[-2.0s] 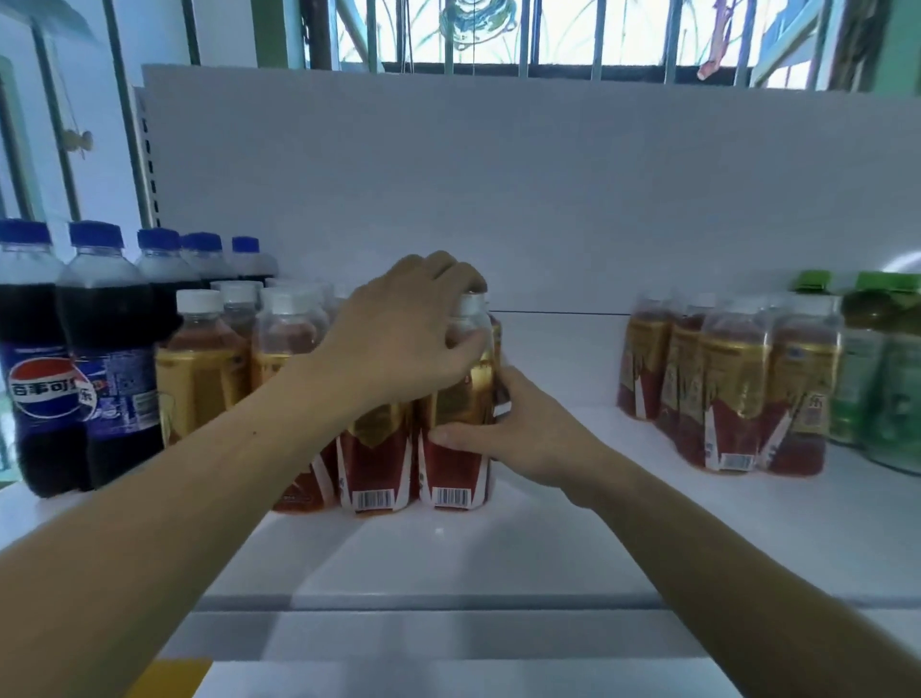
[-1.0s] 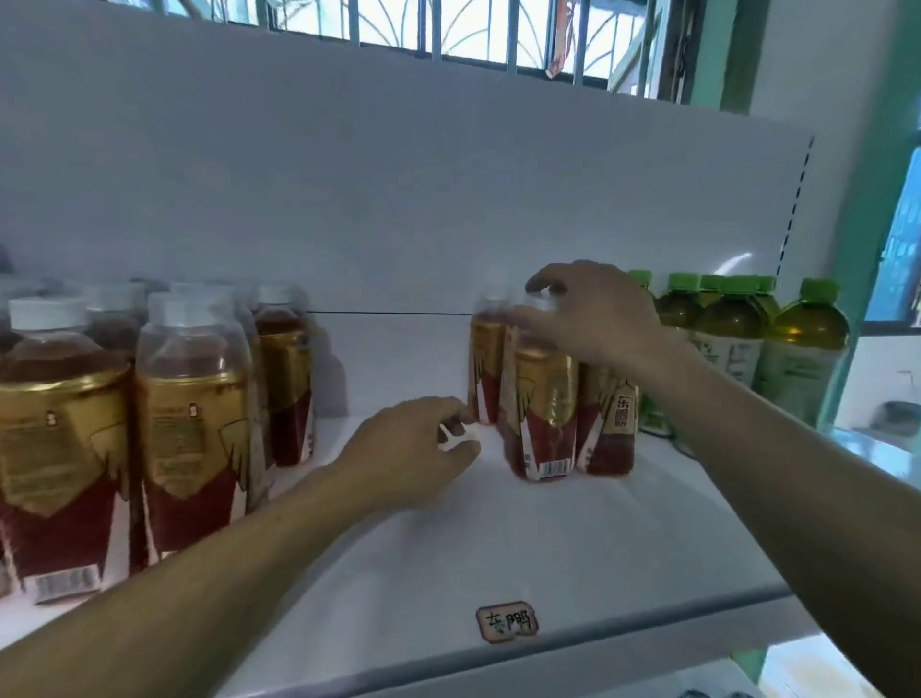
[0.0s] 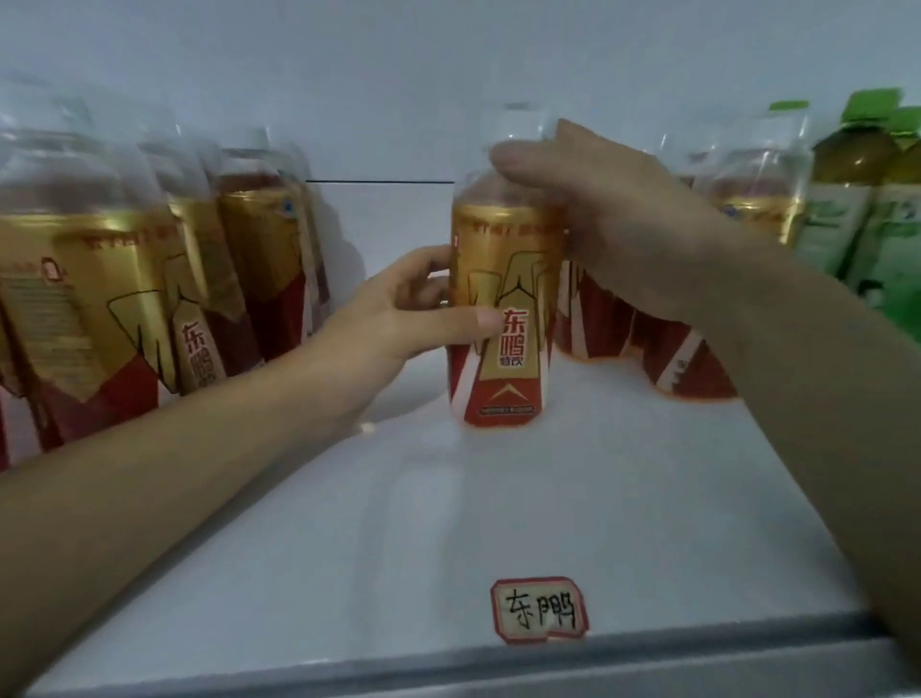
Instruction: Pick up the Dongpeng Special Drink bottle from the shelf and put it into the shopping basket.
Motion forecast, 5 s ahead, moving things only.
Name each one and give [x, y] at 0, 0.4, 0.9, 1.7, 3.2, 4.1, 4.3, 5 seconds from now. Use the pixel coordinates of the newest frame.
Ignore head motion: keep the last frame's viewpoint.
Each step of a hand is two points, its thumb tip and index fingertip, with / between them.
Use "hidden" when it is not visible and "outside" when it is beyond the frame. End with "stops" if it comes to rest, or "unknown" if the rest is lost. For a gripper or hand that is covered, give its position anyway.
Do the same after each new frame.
gold and red Dongpeng bottle with clear cup lid: [505, 281] [509, 282] [531, 288] [527, 283] [511, 319] [483, 175] [504, 211] hidden
left hand: [510, 322]/[492, 261] [521, 342]/[500, 267] [538, 342]/[517, 276] [509, 330]/[504, 275] [475, 235]/[502, 325] [485, 272]/[436, 142] [532, 309]/[502, 212] unknown
right hand: [478, 155]/[480, 176] [480, 170]/[482, 174] [478, 162]/[511, 179] [470, 157]/[488, 162] [474, 228]/[461, 278] [446, 297]/[431, 107] [451, 219]/[449, 95] unknown

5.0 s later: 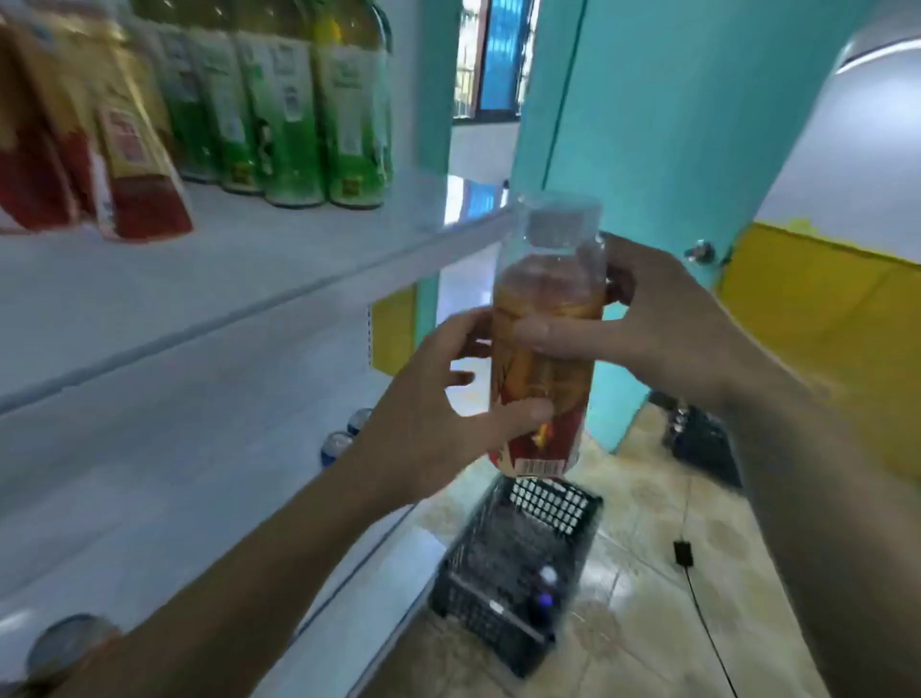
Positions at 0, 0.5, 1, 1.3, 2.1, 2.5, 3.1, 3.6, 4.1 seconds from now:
gold and red Dongpeng bottle with clear cup lid: [545, 343] [620, 499] [547, 547] [510, 597] [527, 621] [527, 621] hidden hidden hidden
gold and red Dongpeng bottle with clear cup lid: [122, 130] [122, 130] [122, 130] [122, 130] [122, 130] [122, 130] [122, 130] [122, 130] outside
left hand: [557, 402]/[521, 315] [584, 524]/[570, 516] [545, 579]/[536, 580] [519, 592]/[514, 593] [555, 550]/[549, 549] [601, 451]/[575, 444] [337, 268]/[288, 240] outside outside
right hand: [498, 341]/[516, 276] [607, 509]/[614, 481] [538, 549]/[542, 533] [510, 598]/[505, 583] [559, 533]/[559, 527] [575, 384]/[566, 363] [279, 168]/[262, 165] outside outside

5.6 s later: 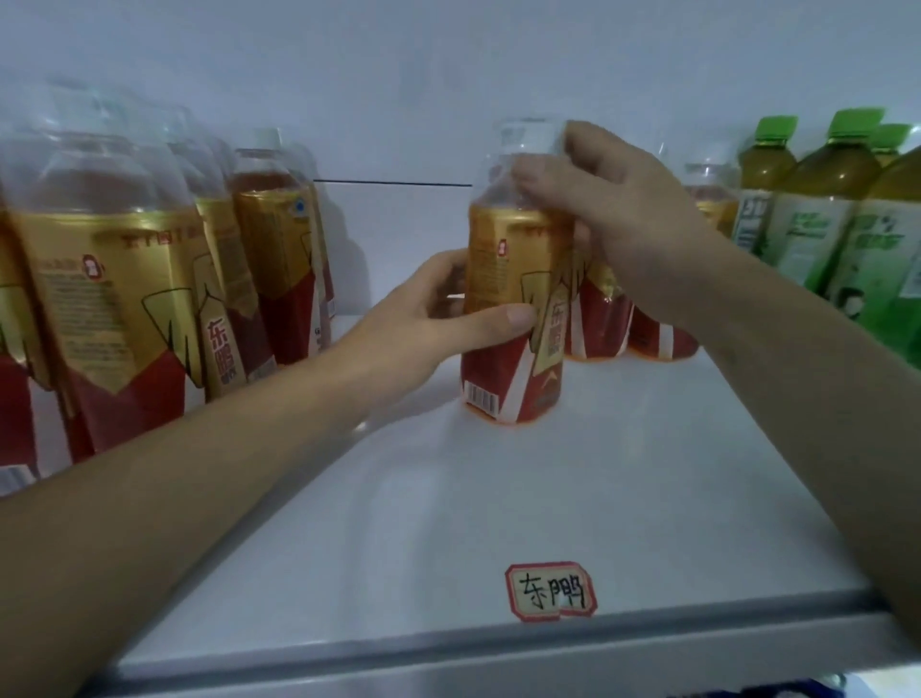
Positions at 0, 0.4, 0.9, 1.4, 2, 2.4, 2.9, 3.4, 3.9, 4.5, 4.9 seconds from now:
gold and red Dongpeng bottle with clear cup lid: [518, 281] [514, 283] [511, 281] [514, 282] [497, 280] [493, 276] [535, 312] [512, 290] [482, 218] [454, 280] [382, 253]
left hand: [535, 314]/[512, 259] [532, 331]/[518, 273] [548, 332]/[506, 271] [540, 342]/[510, 282] [522, 331]/[514, 289] [511, 323]/[507, 285] [487, 236]/[516, 292] [545, 301]/[516, 288] [500, 329]/[471, 218] [348, 111]/[374, 52] [256, 126]/[257, 170]
right hand: [506, 165]/[507, 169] [509, 151]/[515, 201] [476, 178]/[506, 195] [486, 169]/[533, 204] [485, 193]/[489, 168] [491, 207]/[503, 165] [506, 195]/[481, 261] [495, 184]/[494, 205] [461, 256]/[494, 138] [442, 292]/[461, 261] [361, 269]/[396, 253]

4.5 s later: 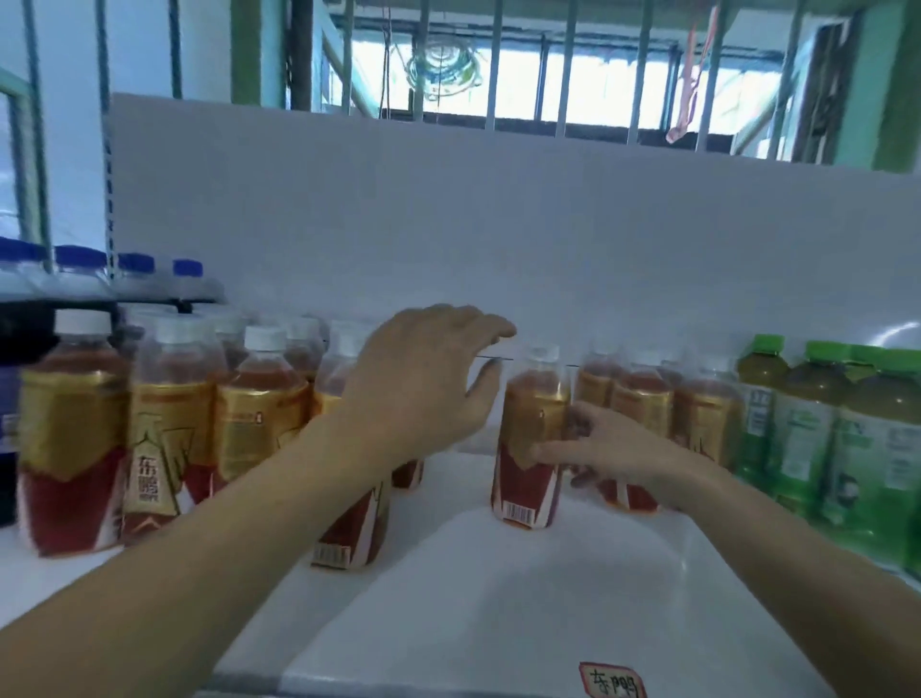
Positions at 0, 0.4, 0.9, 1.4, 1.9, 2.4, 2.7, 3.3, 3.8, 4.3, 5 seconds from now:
gold and red Dongpeng bottle with clear cup lid: [531, 439] [471, 409] [454, 404] [453, 395] stops
gold and red Dongpeng bottle with bare white cap: [639, 429] [639, 429] [639, 429] [639, 429] [636, 432] [603, 448] [598, 451] [589, 449] [594, 449] stops
left hand: [497, 357]/[510, 325] [443, 356]/[429, 371] [451, 362]/[435, 372] [575, 433]/[576, 432] [604, 476]/[601, 441] [613, 470]/[582, 424] [602, 478]/[589, 435] [624, 495]/[588, 435] [613, 485]/[583, 434] [605, 482]/[583, 439] [614, 496]/[591, 451]
right hand: [525, 448]/[535, 424] [457, 420]/[480, 408] [442, 436]/[453, 420] [620, 380]/[654, 341] [611, 399]/[642, 344] [592, 390]/[612, 348] [593, 394]/[586, 385] [593, 411]/[588, 382] [591, 402]/[580, 388] [590, 404]/[585, 390] [592, 391]/[584, 393]

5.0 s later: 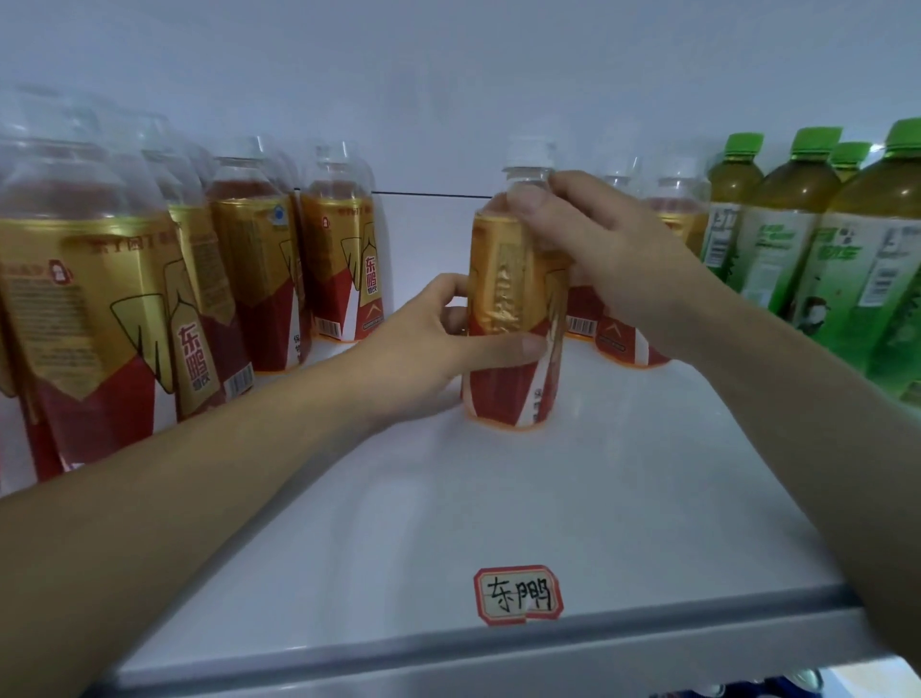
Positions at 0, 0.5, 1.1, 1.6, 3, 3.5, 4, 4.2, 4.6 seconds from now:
gold and red Dongpeng bottle with bare white cap: [518, 288] [515, 287] [512, 289] [508, 253] [532, 291] outside outside outside outside
left hand: [538, 348]/[514, 297] [526, 340]/[511, 297] [522, 359]/[511, 293] [505, 316]/[474, 204] [550, 420]/[536, 317] outside outside outside outside
right hand: [503, 196]/[498, 210] [501, 210]/[498, 207] [493, 308]/[497, 204] [473, 327]/[489, 165] [519, 176]/[522, 224] outside outside outside outside

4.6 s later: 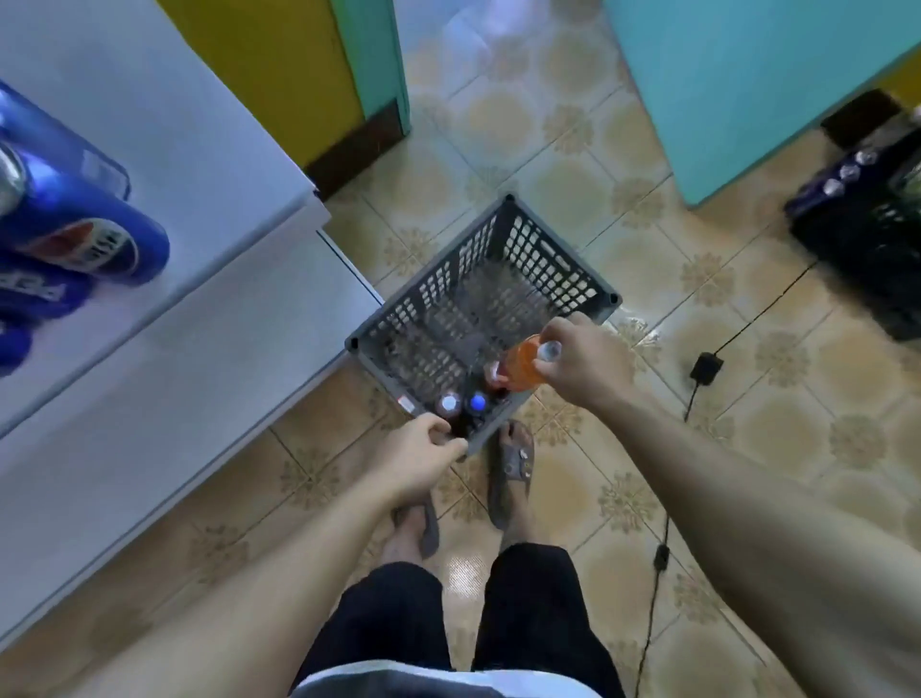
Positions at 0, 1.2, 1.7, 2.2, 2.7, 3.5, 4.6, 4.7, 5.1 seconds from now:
gold and red Dongpeng bottle with bare white cap: [527, 361] [494, 344] [494, 344] hidden hidden hidden hidden hidden hidden
left hand: [466, 435]/[450, 423] [523, 361]/[513, 360] [394, 666]/[367, 533] unknown
right hand: [533, 353]/[539, 339] [544, 333]/[545, 331] [461, 254]/[479, 200] unknown

